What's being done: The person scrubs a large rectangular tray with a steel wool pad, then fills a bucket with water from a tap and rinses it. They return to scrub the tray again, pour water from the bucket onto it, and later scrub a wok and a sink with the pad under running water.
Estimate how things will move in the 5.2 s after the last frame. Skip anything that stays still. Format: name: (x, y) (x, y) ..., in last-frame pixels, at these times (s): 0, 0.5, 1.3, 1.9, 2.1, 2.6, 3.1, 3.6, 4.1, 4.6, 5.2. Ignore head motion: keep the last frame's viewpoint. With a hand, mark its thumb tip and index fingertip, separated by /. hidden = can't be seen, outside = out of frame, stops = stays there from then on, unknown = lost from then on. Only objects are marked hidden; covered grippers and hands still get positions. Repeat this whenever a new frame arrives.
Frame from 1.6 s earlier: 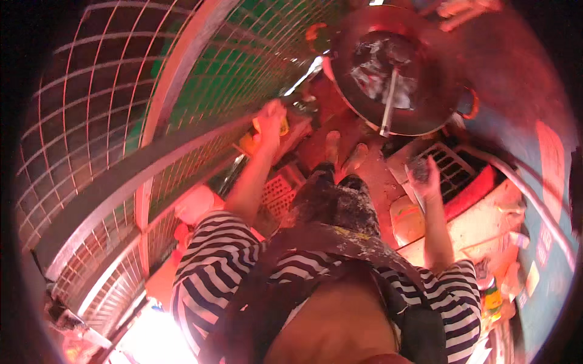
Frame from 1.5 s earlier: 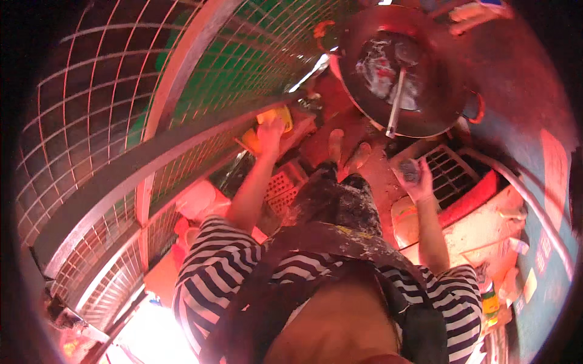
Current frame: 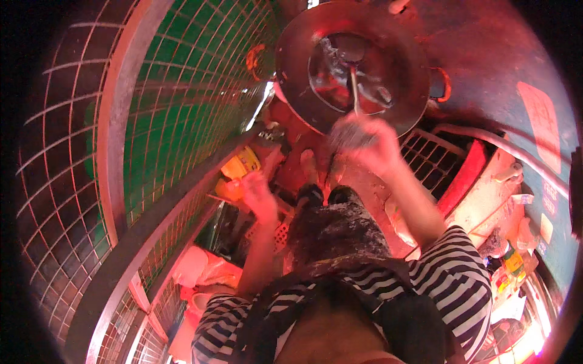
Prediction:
long metal spatula: (353, 82) (351, 89) (319, 105) (329, 103) (329, 94) (321, 85) (336, 90) (332, 87) (269, 50) (256, 46) (259, 45)
steel wool pad: (349, 136) (390, 60) (317, 79) (332, 75) (369, 50) (383, 57) (364, 73) (342, 58) (317, 25) (334, 81) (359, 110)
left hand: (262, 174)/(257, 169) (347, 121)/(346, 113) (312, 113)/(323, 113) (312, 115)/(329, 121) (306, 109)/(322, 114) (297, 122)/(292, 104) (303, 124)/(299, 106) (300, 127)/(298, 107) (265, 94)/(257, 93) (263, 51)/(254, 52) (275, 44)/(263, 45)
right hand: (363, 121)/(347, 118) (373, 80)/(372, 70) (315, 79)/(316, 77) (336, 71)/(337, 67) (354, 57)/(355, 51) (371, 61)/(372, 56) (351, 69)/(357, 71) (334, 58)/(337, 57) (313, 24)/(321, 27) (333, 89)/(333, 79) (358, 118)/(359, 110)

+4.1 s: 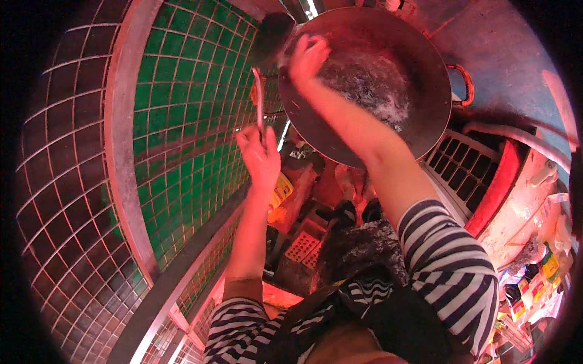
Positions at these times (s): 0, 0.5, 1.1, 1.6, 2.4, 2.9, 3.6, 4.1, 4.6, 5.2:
steel wool pad: (308, 44) (341, 100) (374, 125) (421, 57) (328, 61) (339, 59) (392, 34) (379, 26) (398, 73) (398, 109)
left hand: (270, 134)/(263, 134) (260, 87)/(252, 90) (268, 78)/(259, 80) (262, 83)/(256, 87) (266, 80)/(259, 79) (267, 80)/(261, 81) (261, 86)/(253, 84) (267, 83)/(261, 80) (262, 86)/(254, 85) (263, 84)/(254, 84)
right hand: (303, 44)/(313, 45) (342, 109)/(340, 98) (374, 135)/(374, 125) (420, 79)/(417, 67) (328, 63)/(335, 57) (332, 64)/(341, 61) (393, 50)/(386, 43) (390, 42)/(382, 36) (385, 82)/(387, 72) (379, 113)/(384, 106)

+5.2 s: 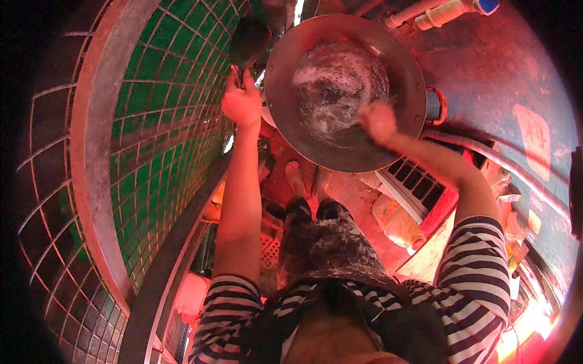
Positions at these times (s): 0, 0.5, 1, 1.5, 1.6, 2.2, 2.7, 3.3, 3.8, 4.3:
large wok with orange handles: (345, 94) (344, 93) (344, 92) (348, 94) (349, 93) (353, 91) (414, 197) (465, 250) (475, 254) (472, 246)
long metal spatula: (238, 73) (235, 75) (230, 73) (227, 79) (228, 72) (210, 90) (199, 152) (430, 209) (455, 192) (451, 195)
steel wool pad: (370, 116) (349, 112) (345, 114) (328, 116) (384, 109) (420, 81) (457, 159) (484, 246) (489, 264) (456, 259)
left hand: (246, 72)/(235, 71) (246, 73)/(235, 70) (243, 73)/(232, 69) (240, 72)/(234, 69) (239, 71)/(229, 68) (227, 65)/(229, 61) (210, 117)/(216, 111) (453, 190)/(445, 198) (471, 183)/(464, 187) (468, 182)/(463, 189)
right hand: (351, 116)/(356, 110) (339, 113)/(344, 107) (335, 117)/(339, 112) (322, 124)/(328, 113) (373, 113)/(375, 106) (415, 91)/(426, 89) (452, 161)/(457, 156) (481, 245)/(482, 243) (490, 265)/(488, 262) (455, 259)/(456, 262)

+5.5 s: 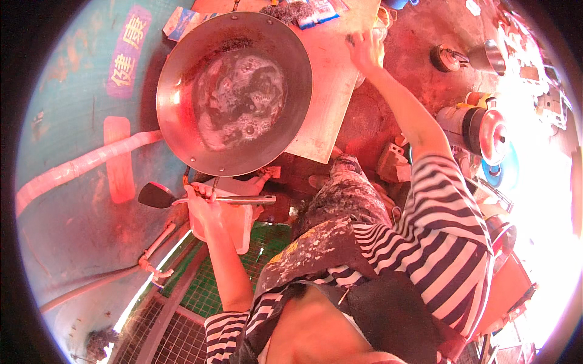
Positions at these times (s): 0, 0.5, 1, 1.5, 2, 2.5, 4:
large wok with orange handles: (234, 94) (237, 93) (233, 94) (235, 93) (204, 120) stops
long metal spatula: (206, 199) (206, 198) (205, 199) (206, 202) (222, 222) (284, 268) (317, 266)
steel wool pad: (353, 39) (359, 21) (362, 21) (320, 45) (271, 188) (237, 198) (227, 245)
left hand: (184, 188)/(194, 190) (182, 186)/(192, 189) (185, 182)/(195, 183) (184, 183)/(195, 186) (202, 212)/(214, 202) (279, 262)/(287, 261) (314, 262)/(318, 259)
right hand: (337, 61)/(341, 62) (343, 25)/(353, 21) (358, 25)/(360, 23) (319, 45)/(325, 36) (274, 185)/(265, 178) (236, 199)/(231, 192) (221, 244)/(219, 243)

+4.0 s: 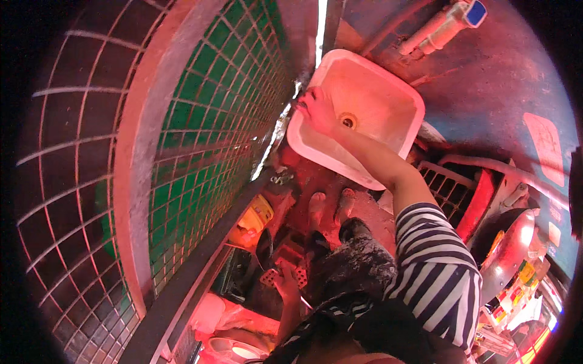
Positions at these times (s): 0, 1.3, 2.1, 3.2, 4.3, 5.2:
long metal spatula: (278, 268) (285, 260) (281, 268) (264, 286) (268, 296) (274, 298)
steel wool pad: (302, 103) (376, 163) (382, 127) (378, 122) (348, 82) (368, 164)
left hand: (284, 263)/(290, 271) (290, 253)/(295, 266) (288, 265)/(292, 275) (269, 279)/(277, 286) (276, 296)/(282, 301) (283, 296)/(289, 302)
right hand: (307, 93)/(309, 89) (384, 165)/(385, 155) (382, 138)/(384, 133) (385, 140)/(382, 133) (339, 87)/(344, 88) (361, 159)/(361, 155)

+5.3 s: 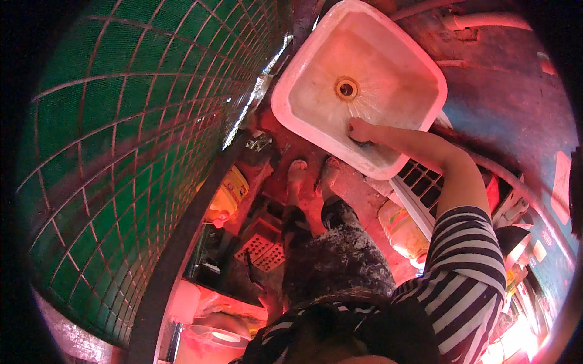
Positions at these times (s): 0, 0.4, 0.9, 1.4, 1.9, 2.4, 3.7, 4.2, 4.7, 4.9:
long metal spatula: (255, 280) (259, 274) (252, 282) (243, 283) (236, 245) (241, 241) (250, 282) (247, 285) (244, 278) (249, 280)
steel wool pad: (357, 137) (292, 107) (308, 106) (316, 126) (251, 204) (238, 207) (306, 104) (312, 111) (296, 108) (362, 162)
left hand: (267, 281)/(274, 289) (272, 280)/(276, 287) (258, 280)/(266, 284) (240, 267)/(248, 272) (218, 224)/(222, 224) (223, 213)/(226, 216) (258, 278)/(265, 285) (257, 281)/(262, 293) (250, 276)/(259, 284) (257, 275)/(266, 281)
right hand: (344, 131)/(348, 129) (289, 97)/(292, 97) (296, 103)/(300, 101) (329, 122)/(307, 118) (249, 197)/(245, 195) (234, 202)/(229, 201) (308, 98)/(311, 95) (317, 112)/(322, 113) (304, 115)/(310, 113) (347, 165)/(354, 157)

